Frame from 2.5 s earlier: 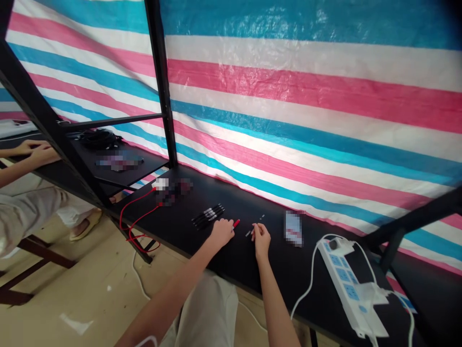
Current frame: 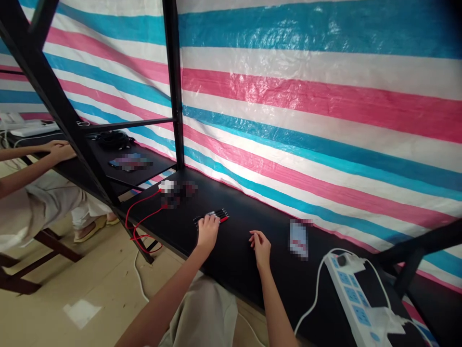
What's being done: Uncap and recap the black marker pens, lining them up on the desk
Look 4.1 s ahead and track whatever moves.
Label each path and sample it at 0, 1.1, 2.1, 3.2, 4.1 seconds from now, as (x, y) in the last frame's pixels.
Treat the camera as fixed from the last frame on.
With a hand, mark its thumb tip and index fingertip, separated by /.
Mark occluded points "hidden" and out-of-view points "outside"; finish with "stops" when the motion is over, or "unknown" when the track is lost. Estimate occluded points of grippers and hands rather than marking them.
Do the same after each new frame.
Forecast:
left hand: (218, 223)/(220, 222) (223, 229)/(228, 226) (228, 234)/(226, 237) (228, 234)/(225, 238) (221, 226)/(220, 224)
right hand: (255, 233)/(251, 233) (256, 233)/(251, 233) (247, 234)/(247, 246) (247, 234)/(247, 245) (251, 235)/(250, 247)

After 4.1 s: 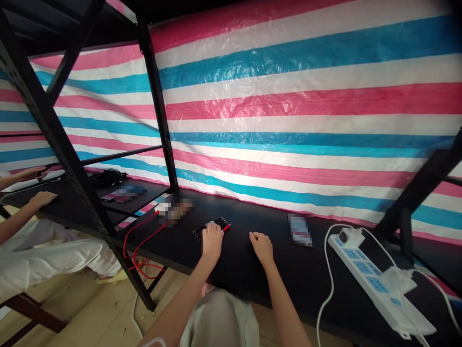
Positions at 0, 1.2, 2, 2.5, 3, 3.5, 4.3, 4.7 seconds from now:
red pen: (223, 230) (241, 223) (239, 237) stops
black pen: (214, 234) (214, 234) (214, 234) (223, 226) (241, 227) (244, 231) (243, 225) (241, 235)
thin pen refill: hidden (264, 222) (251, 240) hidden hidden hidden (256, 242) (256, 242)
thin pen refill: hidden hidden hidden hidden hidden (259, 225) (275, 232) (262, 242)
left hand: (222, 231)/(220, 231) (241, 224)/(240, 221) (240, 226)/(236, 233) (224, 226)/(223, 226) (244, 228)/(242, 226) (241, 227)/(238, 229) (242, 229)/(238, 232) (243, 231)/(238, 237)
right hand: (252, 233)/(254, 245) (279, 220)/(274, 224) (252, 223)/(253, 222) (251, 226)/(249, 225) (248, 223)/(243, 222) (269, 218)/(265, 219) (292, 224)/(284, 227) (263, 225)/(264, 232)

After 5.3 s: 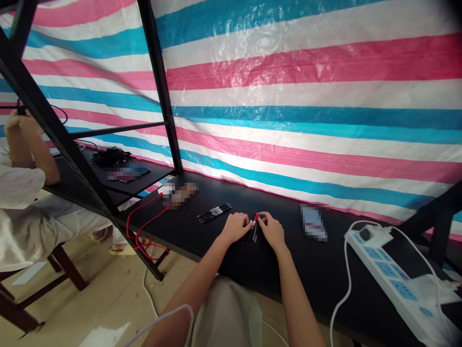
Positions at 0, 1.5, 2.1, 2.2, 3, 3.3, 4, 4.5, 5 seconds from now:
black pen: (216, 214) (216, 214) (223, 209) (230, 211) (252, 217) (254, 215) (246, 218) (248, 225) (249, 225)
thin pen refill: hidden hidden hidden hidden hidden hidden (267, 233) (257, 232) (258, 233)
left hand: (252, 224)/(247, 226) (251, 221)/(248, 223) (226, 213)/(226, 211) (230, 212)/(230, 209) (253, 219)/(251, 219) (252, 218)/(250, 218) (246, 220)/(241, 224) stops
right hand: (260, 219)/(259, 215) (263, 219)/(259, 214) (263, 219)/(259, 215) (263, 219)/(259, 215) (268, 209)/(262, 207) (269, 209)/(265, 206) (271, 212)/(270, 217) (260, 222)/(260, 218) (260, 223)/(260, 218)

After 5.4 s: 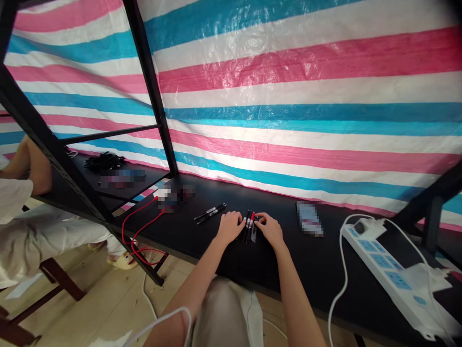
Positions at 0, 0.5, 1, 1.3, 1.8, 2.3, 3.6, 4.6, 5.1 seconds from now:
black pen: (212, 214) (212, 214) (212, 214) (212, 214) (212, 214) (212, 214) (224, 211) (246, 215) (241, 212)
left hand: (245, 220)/(241, 223) (245, 220)/(241, 223) (245, 220)/(241, 223) (245, 220)/(241, 223) (245, 220)/(241, 224) (245, 220)/(241, 224) (225, 213)/(224, 211) (248, 216)/(246, 215) (243, 212)/(239, 213)
right hand: (257, 222)/(256, 217) (256, 221)/(256, 217) (256, 221)/(256, 216) (258, 221)/(256, 216) (259, 220)/(256, 216) (259, 220)/(256, 216) (261, 216)/(261, 218) (260, 208)/(252, 209) (286, 208)/(278, 209)

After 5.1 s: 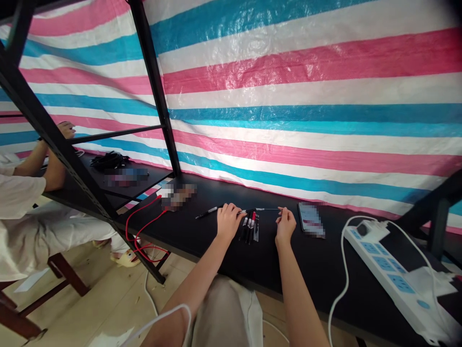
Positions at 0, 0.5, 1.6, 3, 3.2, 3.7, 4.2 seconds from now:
black pen: (242, 212) (236, 214) (242, 224) stops
black pen: (211, 211) (211, 211) (211, 211) (211, 211) (211, 211) (211, 211) (225, 212)
thin pen refill: (268, 209) (271, 230) (259, 231) stops
left hand: (244, 211)/(240, 212) (238, 214)/(234, 221) (242, 218)/(238, 221) (243, 218)/(239, 221) (243, 217)/(240, 221) (225, 213)/(224, 206) (224, 212)/(224, 210)
right hand: (287, 208)/(279, 209) (273, 212)/(270, 218) (262, 221)/(261, 216) stops

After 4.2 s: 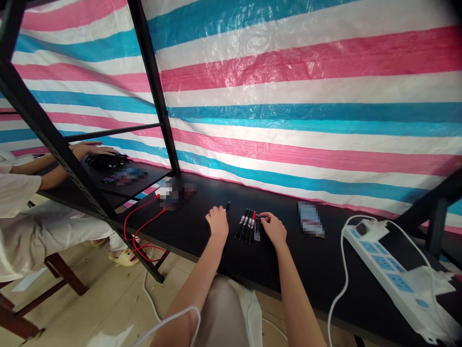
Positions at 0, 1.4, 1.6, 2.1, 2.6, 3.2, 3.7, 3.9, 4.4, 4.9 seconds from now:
black pen: (224, 211) (235, 213) (239, 220) stops
thin pen refill: hidden (274, 228) (267, 231) (261, 230) stops
left hand: (224, 212)/(224, 209) (236, 213)/(233, 217) (238, 215)/(234, 218) (240, 215)/(236, 219) (240, 217)/(236, 219) (240, 216)/(236, 219) (240, 217)/(236, 219) (240, 217)/(236, 219) (240, 216)/(236, 219) (235, 214)/(235, 218)
right hand: (263, 219)/(261, 216) (277, 208)/(273, 215) (270, 212)/(267, 216) (264, 220)/(262, 216) (264, 223)/(261, 216) (263, 222)/(261, 217) (261, 223)/(261, 217) (262, 222)/(261, 217) (264, 221)/(262, 217) (271, 219)/(269, 222)

